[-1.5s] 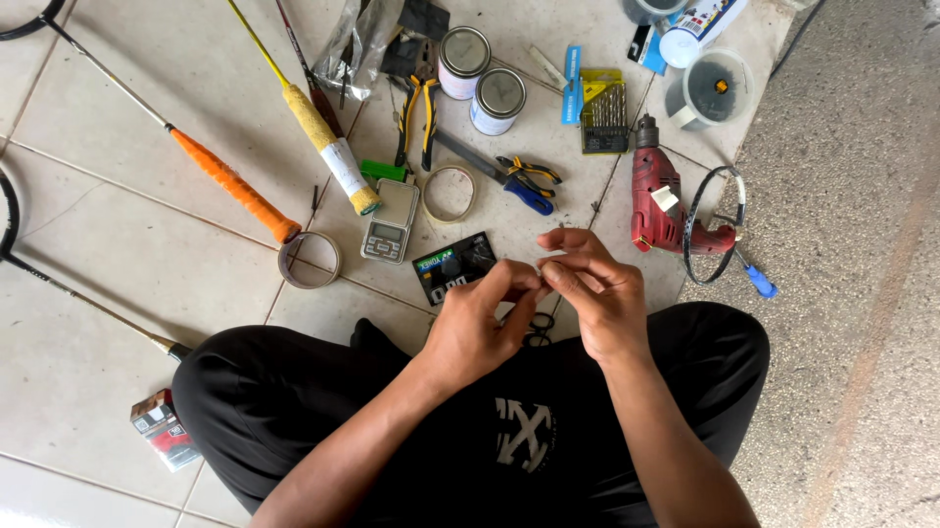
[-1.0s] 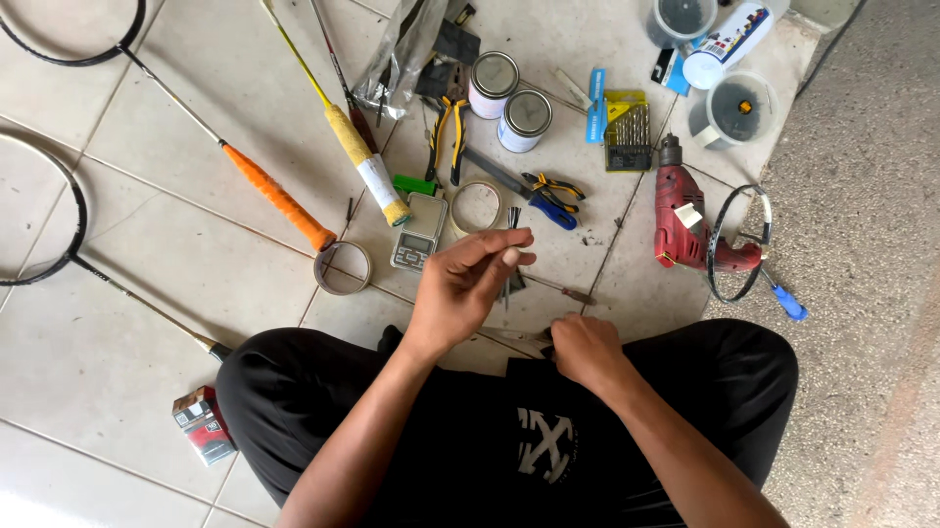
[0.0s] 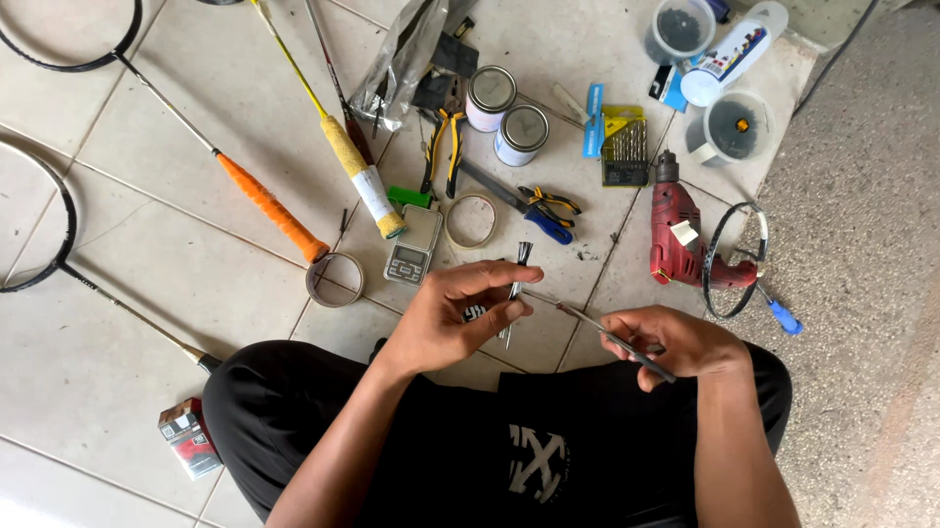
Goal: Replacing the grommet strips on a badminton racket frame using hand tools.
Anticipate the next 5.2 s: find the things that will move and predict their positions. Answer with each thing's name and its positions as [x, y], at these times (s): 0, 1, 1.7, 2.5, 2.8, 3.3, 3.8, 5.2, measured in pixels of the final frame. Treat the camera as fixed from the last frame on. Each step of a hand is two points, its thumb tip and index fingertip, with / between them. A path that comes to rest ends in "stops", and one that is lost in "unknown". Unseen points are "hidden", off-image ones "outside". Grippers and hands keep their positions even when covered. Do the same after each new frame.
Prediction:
black-handled scissors: [599, 327] [592, 362] [590, 360] [506, 371] [497, 370] stops
bundle of thin black strips: [515, 290] [559, 347] [553, 345] [507, 278] [518, 292] [524, 335] [453, 243] [439, 237]
left hand: [517, 306]/[536, 273] [561, 369]/[588, 323] [553, 370]/[581, 324] [509, 300]/[528, 255] [514, 315]/[536, 276] [518, 361]/[549, 313] [455, 236]/[445, 193] [445, 248]/[446, 210]
right hand: [632, 397]/[620, 362] [632, 409]/[594, 371] [623, 409]/[610, 375] [541, 378]/[532, 366] [521, 357]/[515, 352] [563, 290]/[548, 278] [516, 222]/[521, 216] [532, 235]/[534, 230]

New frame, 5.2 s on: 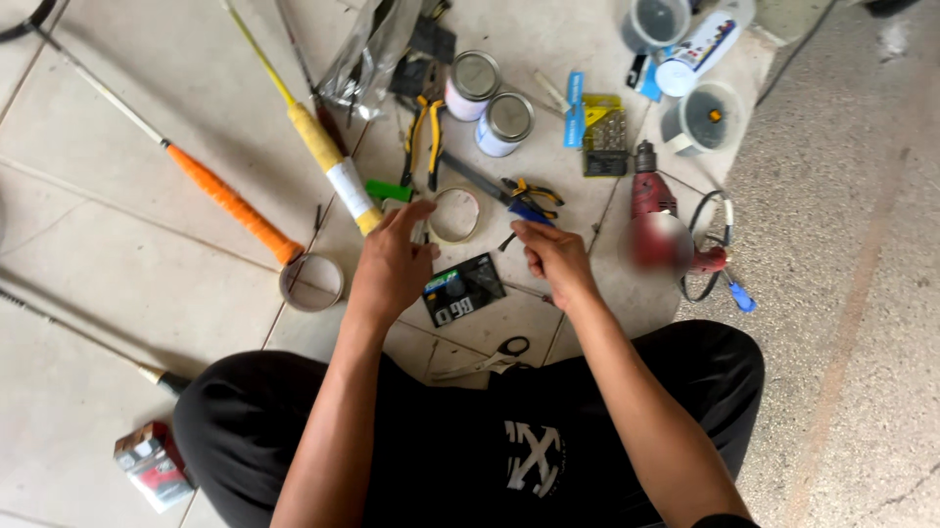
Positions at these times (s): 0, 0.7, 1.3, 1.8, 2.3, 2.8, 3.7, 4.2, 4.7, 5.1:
bundle of thin black strips: [425, 235] [453, 245] [539, 184] [644, 74] hidden hidden hidden hidden hidden hidden
short black strip piece: [507, 242] [517, 242] [619, 201] [682, 152] [666, 160] [667, 160] [671, 167] [631, 190] [594, 212] [566, 228]
blue and black card package: [643, 76] [643, 76] [643, 76] [643, 76] [659, 61] [630, 85] [550, 173] [404, 309] [403, 240] [401, 162]
badminton racket with yellow grip: [310, 132] [310, 132] [310, 132] [310, 132] [310, 132] [310, 132] [310, 132] [310, 132] [310, 132] [304, 102]
small silver digital scale: [392, 242] [392, 242] [392, 242] [392, 242] [392, 242] [392, 242] [392, 242] [392, 242] [402, 257] [395, 219]
left hand: [431, 246]/[430, 206] [458, 243]/[458, 204] [540, 182]/[547, 146] [622, 76]/[664, 56] [654, 60]/[673, 47] [643, 37]/[649, 27] [515, 219]/[507, 187] [366, 341]/[361, 312] [386, 259]/[375, 237] [385, 200]/[373, 179]
right hand: [515, 228]/[517, 223] [526, 228]/[525, 221] [633, 190]/[633, 185] [689, 170]/[699, 140] [691, 153]/[669, 156] [688, 154]/[673, 158] [694, 154]/[682, 157] [576, 199]/[577, 196] [574, 209]/[578, 204] [572, 213]/[577, 208]

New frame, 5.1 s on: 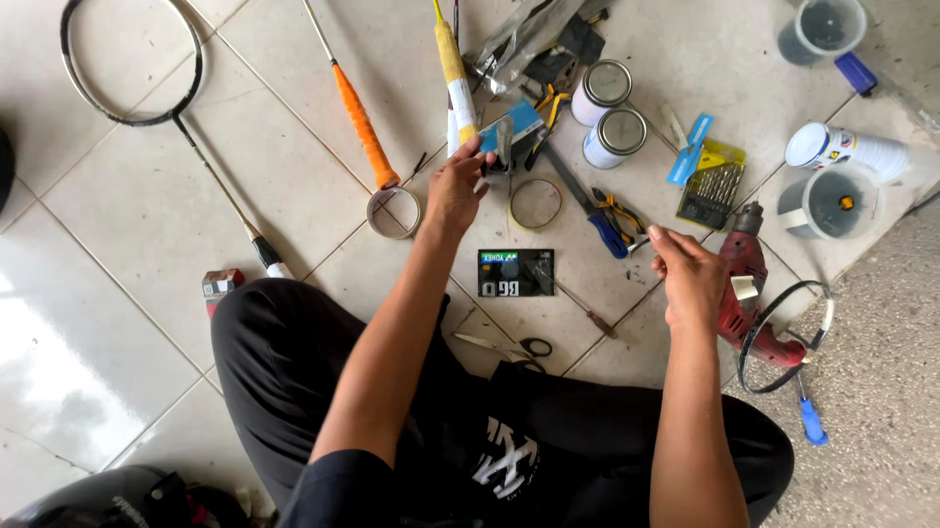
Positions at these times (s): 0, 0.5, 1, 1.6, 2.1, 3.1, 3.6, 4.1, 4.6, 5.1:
bundle of thin black strips: hidden hidden hidden hidden hidden hidden hidden hidden [533, 265] [599, 315]
short black strip piece: [637, 243] [620, 248] [579, 249] [452, 234] [458, 233] [459, 225] stops
blue and black card package: [510, 133] [456, 218] stops
small silver digital scale: [485, 182] [497, 138] stops
left hand: [483, 158]/[480, 138] [434, 251]/[423, 236] [417, 229]/[410, 196] [410, 233]/[426, 229] [434, 274]/[442, 250] [434, 273]/[443, 252] [438, 273]/[445, 237] [423, 286]/[443, 250] [532, 272]/[533, 182] [610, 322]/[643, 223]
right hand: [649, 231]/[657, 229] [626, 234]/[634, 232] [589, 237]/[591, 231] [454, 216]/[459, 216] [451, 214]/[464, 214] [459, 204]/[474, 204] [470, 212]/[478, 211] [488, 199]/[492, 200] [575, 269]/[560, 254] [608, 313]/[598, 300]

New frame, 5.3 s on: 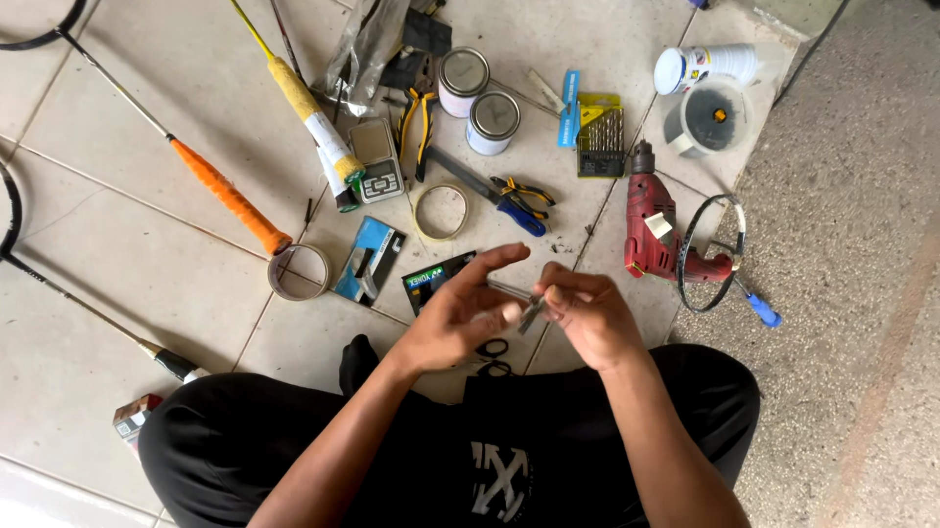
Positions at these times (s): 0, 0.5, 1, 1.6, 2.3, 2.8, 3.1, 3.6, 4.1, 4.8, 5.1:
black-handled scissors: [486, 359] [486, 359] [470, 360] [651, 314] [643, 335] [629, 337] [629, 337] [633, 338] [642, 336] [646, 324] [625, 322]
bundle of thin black strips: [526, 305] [507, 289] [502, 283] [568, 246] [590, 241] [605, 259] [607, 267] [605, 264] [601, 249] [580, 246] [578, 248]
left hand: [517, 318]/[522, 251] [519, 309]/[511, 263] [506, 294]/[506, 272] [578, 247]/[584, 232] [589, 246]/[604, 231] [609, 276]/[624, 254] [611, 280]/[624, 261] [607, 281]/[621, 262] [603, 261]/[617, 236] [588, 249]/[589, 219] [588, 251]/[581, 209]
right hand: [551, 294]/[539, 286] [523, 286]/[516, 277] [504, 363]/[500, 355] [669, 352]/[683, 337] [671, 342]/[679, 333] [657, 335]/[667, 325] [655, 331]/[674, 320] [649, 335]/[681, 321] [664, 336]/[684, 328] [664, 318]/[676, 317] [648, 315]/[672, 315]

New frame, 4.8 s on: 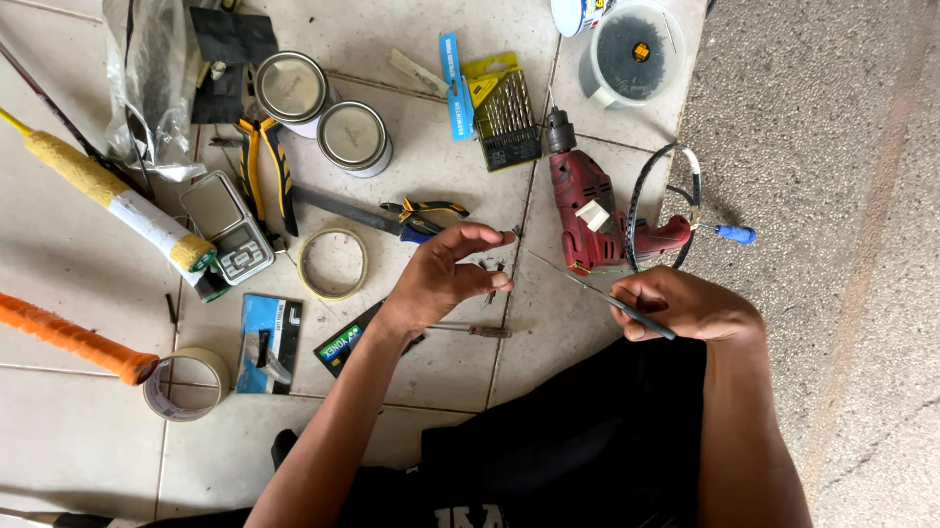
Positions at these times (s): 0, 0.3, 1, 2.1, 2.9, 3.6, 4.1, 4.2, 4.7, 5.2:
black-handled scissors: [608, 299] [586, 301] [590, 299] [592, 290] [595, 271] [597, 287] [595, 299] [589, 303] stops
bundle of thin black strips: [495, 279] [493, 281] [495, 283] [503, 296] [501, 255] [487, 253] [493, 266] [498, 272] [512, 285] [508, 286]
left hand: [504, 282]/[499, 239] [505, 285]/[488, 228] [503, 290]/[494, 229] [509, 310]/[517, 238] [507, 271]/[497, 235] [494, 267]/[499, 236] [500, 281]/[506, 257] [502, 288]/[511, 263] [522, 307]/[531, 284] [516, 306]/[526, 284]
right hand: [613, 337]/[627, 328] [596, 333]/[624, 323] [592, 325]/[622, 316] [590, 317]/[614, 312] [602, 306]/[621, 305] [606, 324]/[621, 319] [600, 335]/[618, 326] [598, 341]/[617, 328] [592, 343]/[613, 327] [594, 346]/[624, 329]

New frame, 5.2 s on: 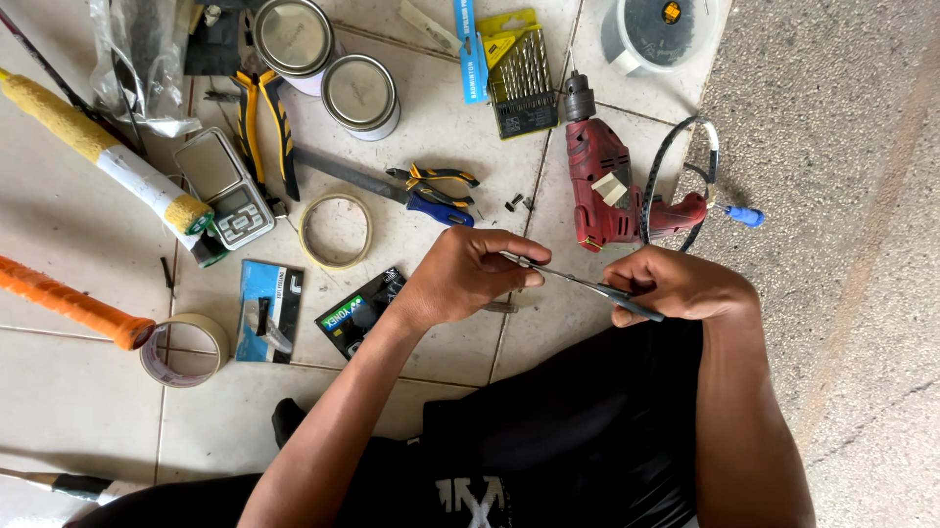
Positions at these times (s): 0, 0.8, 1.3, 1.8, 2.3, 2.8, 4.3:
black-handled scissors: [596, 287] [621, 288] [625, 281] [625, 273] [632, 263] [639, 264] [606, 188]
bundle of thin black strips: [520, 261] [517, 260] [516, 251] [514, 238] [528, 241] [521, 230] [553, 224]
left hand: [527, 282]/[538, 260] [519, 275]/[529, 232] [518, 264]/[528, 218] [522, 248]/[503, 172] [532, 255]/[533, 238] [521, 232]/[511, 198] [550, 244]/[555, 232]
right hand: [604, 326]/[636, 309] [630, 325]/[646, 309] [636, 314]/[653, 312] [639, 301]/[650, 308] [652, 294]/[653, 302] [640, 286]/[652, 301] [551, 235]/[594, 204]

